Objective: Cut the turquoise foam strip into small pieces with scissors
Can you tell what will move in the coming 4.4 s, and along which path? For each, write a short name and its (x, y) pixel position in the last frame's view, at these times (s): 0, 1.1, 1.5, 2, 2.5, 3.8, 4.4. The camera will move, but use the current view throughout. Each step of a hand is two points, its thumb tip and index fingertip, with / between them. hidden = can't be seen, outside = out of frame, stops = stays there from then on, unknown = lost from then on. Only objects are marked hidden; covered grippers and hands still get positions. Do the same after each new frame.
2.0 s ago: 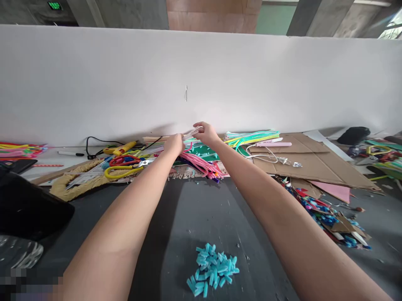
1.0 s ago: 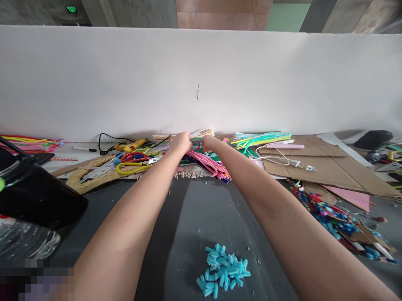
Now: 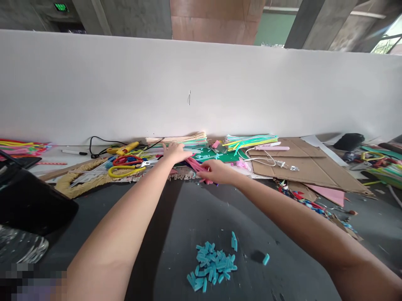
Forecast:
bundle of pink pipe cleaners: (197, 166) (203, 174) stops
left hand: (190, 153)/(186, 148) (194, 160)/(194, 154) stops
right hand: (199, 172)/(204, 174) (200, 157)/(202, 156) (210, 163)/(207, 164) (208, 155)/(206, 154) (202, 156)/(203, 154) (213, 155)/(211, 155) (219, 163)/(215, 162)

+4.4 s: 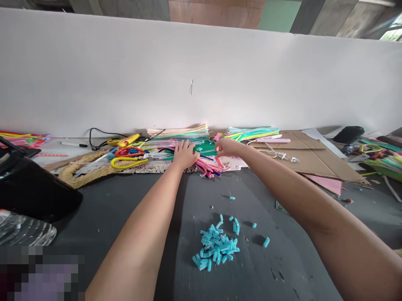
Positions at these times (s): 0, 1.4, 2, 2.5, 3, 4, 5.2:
bundle of pink pipe cleaners: (205, 165) (205, 165) (205, 165) (205, 165) (205, 165) (205, 165) (202, 157)
left hand: (196, 153)/(195, 147) (196, 153)/(195, 146) (196, 153)/(195, 146) (196, 154)/(195, 147) (195, 154)/(195, 147) (195, 153)/(195, 146) (186, 151)/(192, 145)
right hand: (221, 155)/(217, 154) (195, 147)/(198, 145) (219, 179)/(211, 183) (205, 146)/(205, 142) (206, 146)/(206, 143) (208, 146)/(207, 146) (233, 194)/(231, 189)

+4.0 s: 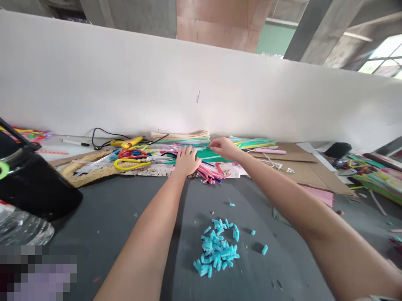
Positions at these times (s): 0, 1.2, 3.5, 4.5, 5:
bundle of pink pipe cleaners: (207, 171) (204, 162) (209, 167) stops
right hand: (212, 153)/(210, 152) (239, 199)/(236, 194) unknown

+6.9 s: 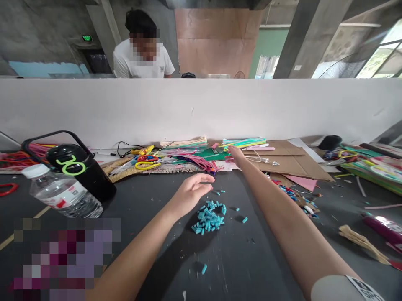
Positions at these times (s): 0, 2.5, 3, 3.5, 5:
yellow pipe cleaner: hidden (232, 201) (227, 215) (246, 211) (197, 248)
right hand: (223, 147)/(225, 148) (242, 230)/(231, 233) (243, 243)/(227, 238) (269, 240)/(247, 226) outside/(238, 270)

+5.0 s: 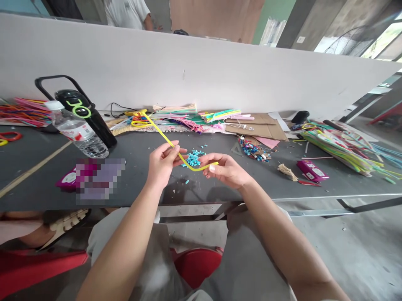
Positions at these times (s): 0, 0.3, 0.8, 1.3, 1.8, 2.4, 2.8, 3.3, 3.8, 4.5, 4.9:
yellow pipe cleaner: (178, 153) (181, 158) (192, 163) (202, 167) (204, 163) (207, 160) (208, 159) (207, 159) (209, 157) (211, 158) (212, 158)
left hand: (182, 146)/(179, 143) (185, 149)/(182, 145) (197, 159)/(199, 151) (212, 174)/(212, 160) (210, 170)/(213, 162) (208, 170)/(207, 170) (207, 168)/(203, 177) (206, 169)/(204, 173) (206, 168)/(203, 178) (214, 170)/(213, 175) (216, 172)/(217, 177)
right hand: (209, 169)/(201, 162) (205, 167)/(201, 166) (208, 160)/(208, 167) (212, 153)/(213, 159) (205, 161)/(205, 159) (214, 151)/(214, 157) (215, 151)/(215, 156) (212, 152)/(214, 158) (211, 152)/(213, 155) (210, 158)/(210, 162) (210, 162)/(214, 167)

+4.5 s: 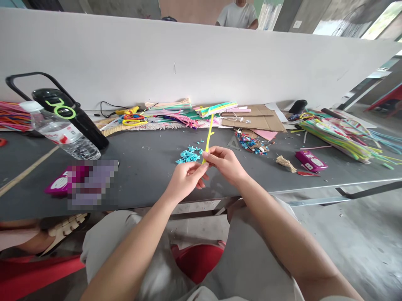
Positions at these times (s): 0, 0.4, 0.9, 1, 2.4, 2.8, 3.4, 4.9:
yellow pipe cleaner: (206, 154) (207, 154) (202, 155) (204, 156) (188, 168) (188, 164) (199, 161) (205, 163)
left hand: (209, 167)/(209, 172) (211, 168)/(213, 174) (206, 166)/(206, 173) (207, 166)/(208, 174) (185, 150)/(183, 150) (189, 151)/(188, 153) (202, 160)/(203, 161) (208, 172)/(203, 185)
right hand: (204, 154)/(205, 158) (205, 158)/(209, 164) (208, 149)/(204, 149) (208, 150)/(204, 151) (193, 176)/(191, 179) (195, 175)/(192, 172) (201, 160)/(201, 162) (207, 156)/(208, 159)

